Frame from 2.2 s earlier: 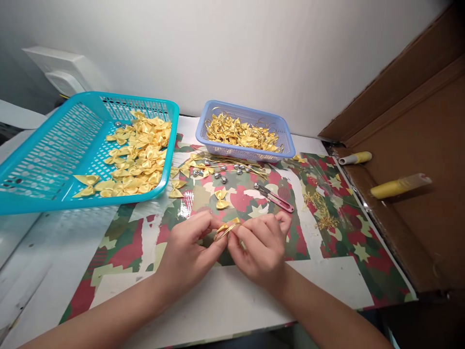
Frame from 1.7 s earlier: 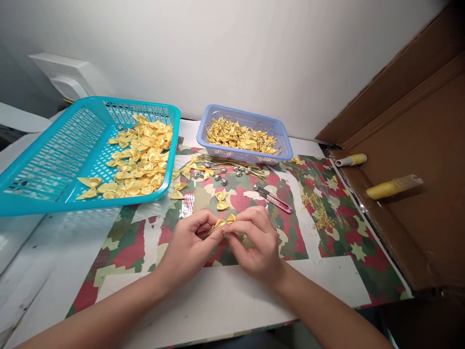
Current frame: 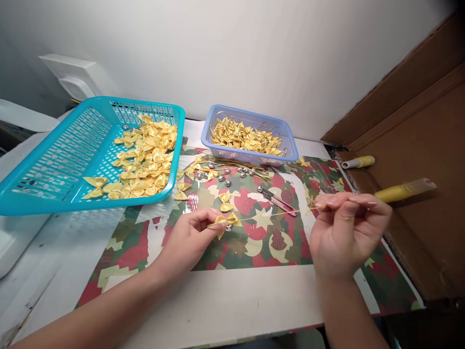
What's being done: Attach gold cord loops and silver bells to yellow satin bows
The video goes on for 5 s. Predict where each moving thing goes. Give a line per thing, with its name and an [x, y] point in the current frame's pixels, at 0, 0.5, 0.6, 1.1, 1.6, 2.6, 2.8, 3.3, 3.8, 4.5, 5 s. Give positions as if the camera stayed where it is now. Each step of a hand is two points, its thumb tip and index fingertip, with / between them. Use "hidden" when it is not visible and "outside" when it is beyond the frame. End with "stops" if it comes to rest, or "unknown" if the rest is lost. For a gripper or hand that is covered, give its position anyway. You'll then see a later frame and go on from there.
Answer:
left hand: [230, 221]/[218, 235] [229, 220]/[219, 228] [230, 221]/[221, 223] [236, 234]/[229, 227] [235, 230]/[229, 228] [233, 226]/[230, 229] [233, 226]/[230, 229] [232, 228]/[229, 225] [234, 227]/[229, 227] stops
right hand: [349, 199]/[354, 201] [309, 210]/[309, 212] [287, 220]/[284, 222] [242, 234]/[240, 244] [245, 237]/[242, 245] [245, 237]/[243, 247] [246, 237]/[244, 247] [244, 236]/[242, 244] stops

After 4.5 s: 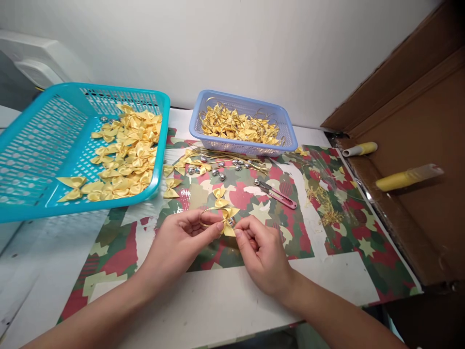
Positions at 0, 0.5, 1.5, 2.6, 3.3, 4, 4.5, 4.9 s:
left hand: [227, 224]/[223, 223] [227, 222]/[223, 228] [225, 219]/[220, 231] [224, 221]/[222, 232] [226, 225]/[223, 235] [222, 223]/[219, 229] [223, 219]/[216, 236] [223, 220]/[217, 235]

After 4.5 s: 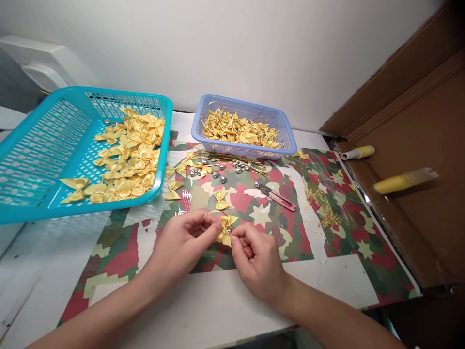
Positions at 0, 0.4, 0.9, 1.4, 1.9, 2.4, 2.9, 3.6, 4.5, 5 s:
yellow satin bow with gold cord and silver bell: [227, 229] [227, 227] [228, 225] [229, 225] [228, 215] [230, 219] [229, 221] [225, 239] [234, 236] [234, 234]
left hand: [225, 221]/[217, 238] [224, 222]/[218, 236] [226, 223]/[221, 236] [229, 222]/[225, 236] [227, 222]/[227, 234] [228, 225]/[226, 236] [228, 225]/[221, 239] [230, 236]/[221, 248] [226, 234]/[219, 245] [224, 233]/[217, 243]
right hand: [235, 240]/[234, 250] [234, 242]/[235, 251] [234, 239]/[235, 248] [235, 237]/[234, 246] [239, 233]/[237, 243] [240, 231]/[237, 245] [237, 229]/[233, 239] [233, 232]/[231, 239] [283, 199]/[279, 203] [329, 192]/[324, 195]

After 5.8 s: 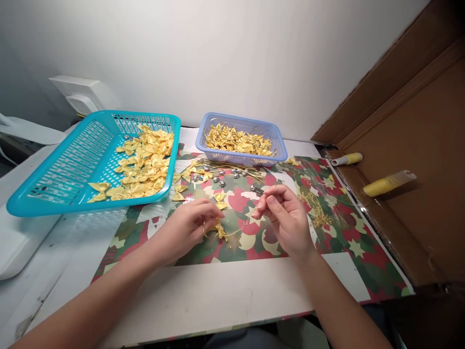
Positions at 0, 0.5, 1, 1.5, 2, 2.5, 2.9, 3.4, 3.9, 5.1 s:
yellow satin bow with gold cord and silver bell: [220, 231] [226, 226] [232, 222] [228, 228] [224, 224] [223, 230] [220, 232] [216, 231] [217, 237] [226, 238]
left hand: [214, 216]/[223, 220] [248, 235]/[246, 241] [241, 221]/[242, 232] [232, 214]/[229, 232] [226, 211]/[228, 232] [224, 218]/[226, 239] [224, 220]/[222, 243] [219, 220]/[218, 239] [222, 221]/[212, 243] [230, 221]/[225, 233]
right hand: [269, 196]/[265, 197] [267, 201]/[263, 203] [236, 224]/[233, 224] [236, 221]/[230, 221] [243, 212]/[243, 220] [244, 211]/[242, 216] [243, 214]/[242, 218] [243, 213]/[242, 219] [236, 215]/[236, 220] [235, 222]/[235, 227]

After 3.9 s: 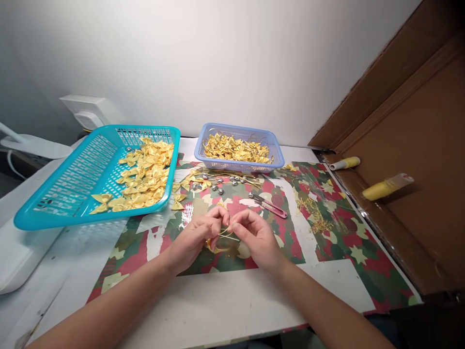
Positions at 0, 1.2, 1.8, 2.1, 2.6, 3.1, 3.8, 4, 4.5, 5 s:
yellow satin bow with gold cord and silver bell: [214, 246] [224, 247] [231, 244] [231, 240] [233, 237] [218, 230] [228, 234] [227, 235] [233, 244] [231, 243]
left hand: [220, 230]/[210, 252] [228, 230]/[223, 242] [223, 263]/[225, 274] [228, 258]/[229, 265] [232, 255]/[237, 250] [223, 231]/[224, 230] [226, 233]/[225, 241] [224, 233]/[223, 239] [223, 230]/[226, 234] [240, 222]/[243, 219]
right hand: [233, 224]/[234, 228] [233, 230]/[233, 235] [240, 235]/[238, 238] [246, 223]/[245, 228] [252, 215]/[251, 222] [255, 211]/[254, 218] [258, 206]/[257, 212] [255, 208]/[254, 213] [254, 209]/[255, 217] [261, 205]/[260, 212]

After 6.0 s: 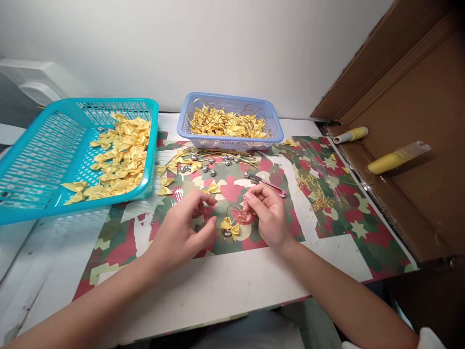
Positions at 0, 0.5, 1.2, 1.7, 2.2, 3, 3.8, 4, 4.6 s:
left hand: [213, 217]/[216, 210] [250, 199]/[251, 200] [226, 209]/[227, 215] [236, 215]/[239, 214] [239, 213]/[240, 216] [228, 211]/[228, 214] [229, 212]/[218, 221] [230, 215]/[223, 222] [230, 215]/[224, 222]
right hand: [246, 193]/[249, 201] [251, 188]/[251, 195] [256, 185]/[255, 191] [252, 188]/[252, 194] [253, 187]/[253, 194] [252, 192]/[253, 186] [242, 220]/[243, 223] [254, 205]/[249, 207] [247, 206]/[242, 204]

